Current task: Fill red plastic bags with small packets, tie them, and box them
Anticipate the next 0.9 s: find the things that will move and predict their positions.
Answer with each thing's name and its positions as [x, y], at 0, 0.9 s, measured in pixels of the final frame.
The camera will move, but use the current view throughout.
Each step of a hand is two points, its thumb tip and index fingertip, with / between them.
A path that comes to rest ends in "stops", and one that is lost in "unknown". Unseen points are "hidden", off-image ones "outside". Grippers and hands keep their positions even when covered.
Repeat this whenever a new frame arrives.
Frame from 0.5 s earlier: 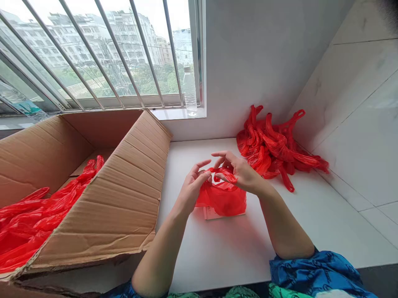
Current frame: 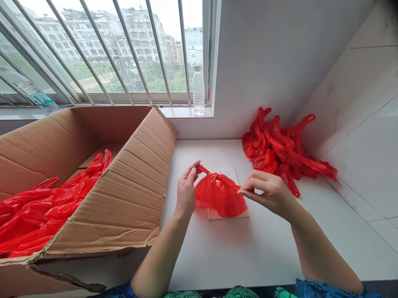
left hand: [196, 168]/[200, 162] [214, 196]/[217, 183]
right hand: [244, 192]/[248, 195] [219, 200]/[220, 177]

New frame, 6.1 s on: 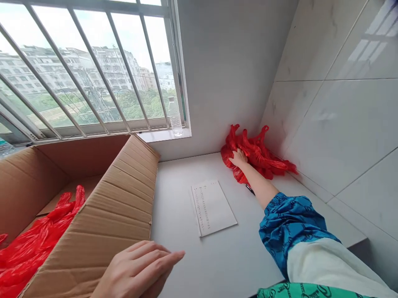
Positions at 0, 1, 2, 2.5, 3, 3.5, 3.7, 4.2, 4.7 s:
red plastic bag: [233, 157] [207, 206] [207, 205] [207, 207] [207, 206] [206, 205] [206, 204] [207, 203] [209, 208]
left hand: [160, 279]/[187, 261] [196, 203]/[179, 191] [192, 206]/[185, 193] [203, 212]/[192, 202] [196, 205]/[188, 191] [195, 204]/[188, 193] [205, 211]/[189, 195] [202, 211]/[193, 195] [201, 209]/[207, 192]
right hand: [228, 155]/[229, 151] [216, 197]/[214, 194] [223, 186]/[222, 185] [215, 211]/[215, 205] [222, 196]/[219, 191] [222, 206]/[219, 208] [220, 211]/[221, 208] [225, 196]/[228, 201] [211, 208]/[208, 194]

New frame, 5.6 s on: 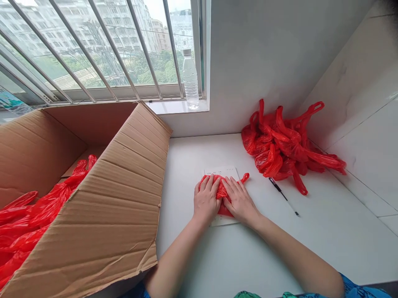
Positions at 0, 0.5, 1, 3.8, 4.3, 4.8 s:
red plastic bag: hidden hidden hidden [296, 140] [290, 144] [224, 183]
left hand: [217, 194]/[220, 180] [216, 194]/[220, 180] [215, 199]/[218, 189] unknown
right hand: [225, 196]/[222, 181] [225, 197]/[222, 181] [227, 197]/[225, 183] [237, 192]/[235, 194] [289, 149]/[293, 148] [245, 180]/[237, 170]

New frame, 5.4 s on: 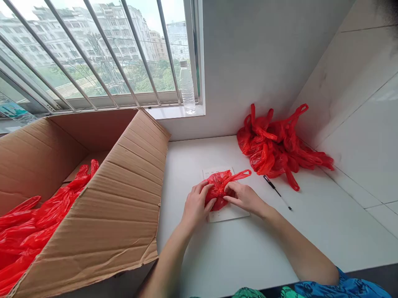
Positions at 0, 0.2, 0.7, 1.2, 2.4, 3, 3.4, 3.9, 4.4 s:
red plastic bag: [218, 189] [218, 187] [219, 192] [219, 194] [219, 191] [224, 194] [223, 195] [219, 194] [220, 198]
left hand: [214, 199]/[215, 187] [213, 199]/[213, 183] [216, 194]/[212, 178] [218, 199]/[214, 183] [209, 193]/[212, 195] [219, 197]/[223, 192] [208, 189]/[212, 186] [191, 182]/[188, 172] [187, 193]/[191, 194]
right hand: [225, 197]/[227, 195] [226, 197]/[228, 197] [228, 186]/[229, 194] [221, 197]/[221, 181] [234, 189]/[234, 193] [229, 191]/[228, 188] [235, 184]/[231, 182] [245, 175]/[246, 175] [276, 174]/[280, 158]

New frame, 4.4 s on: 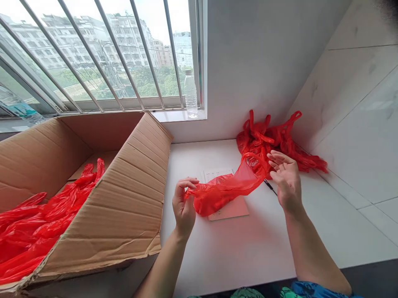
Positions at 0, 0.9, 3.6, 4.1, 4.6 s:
red plastic bag: [223, 189] [222, 200] [225, 195] stops
small red and gold packet: hidden hidden [209, 189] [222, 190] [220, 191]
left hand: [191, 189]/[194, 190] [204, 210]/[216, 213] [211, 192]/[211, 186] [216, 199]/[215, 202] [214, 200]/[215, 198]
right hand: [273, 171]/[276, 158] [220, 205]/[224, 206] [219, 198]/[213, 196] [225, 179]/[221, 182] [225, 179]/[221, 183]

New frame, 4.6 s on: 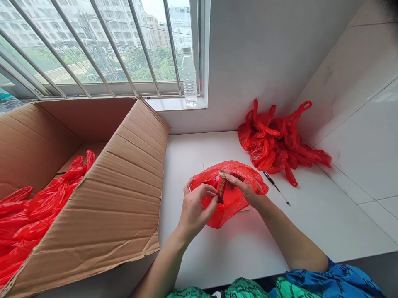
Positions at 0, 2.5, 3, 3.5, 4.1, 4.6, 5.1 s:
small red and gold packet: [221, 187] hidden [228, 181] [216, 189] [212, 192] stops
left hand: [215, 197]/[216, 195] [205, 196]/[203, 186] [212, 193]/[215, 185] [214, 193]/[217, 184] [202, 184]/[205, 180] [199, 183]/[204, 176] [199, 183]/[204, 176]
right hand: [226, 175]/[222, 179] [220, 187]/[212, 181] [232, 177]/[225, 183] [224, 191]/[217, 186] [208, 210]/[205, 181] stops

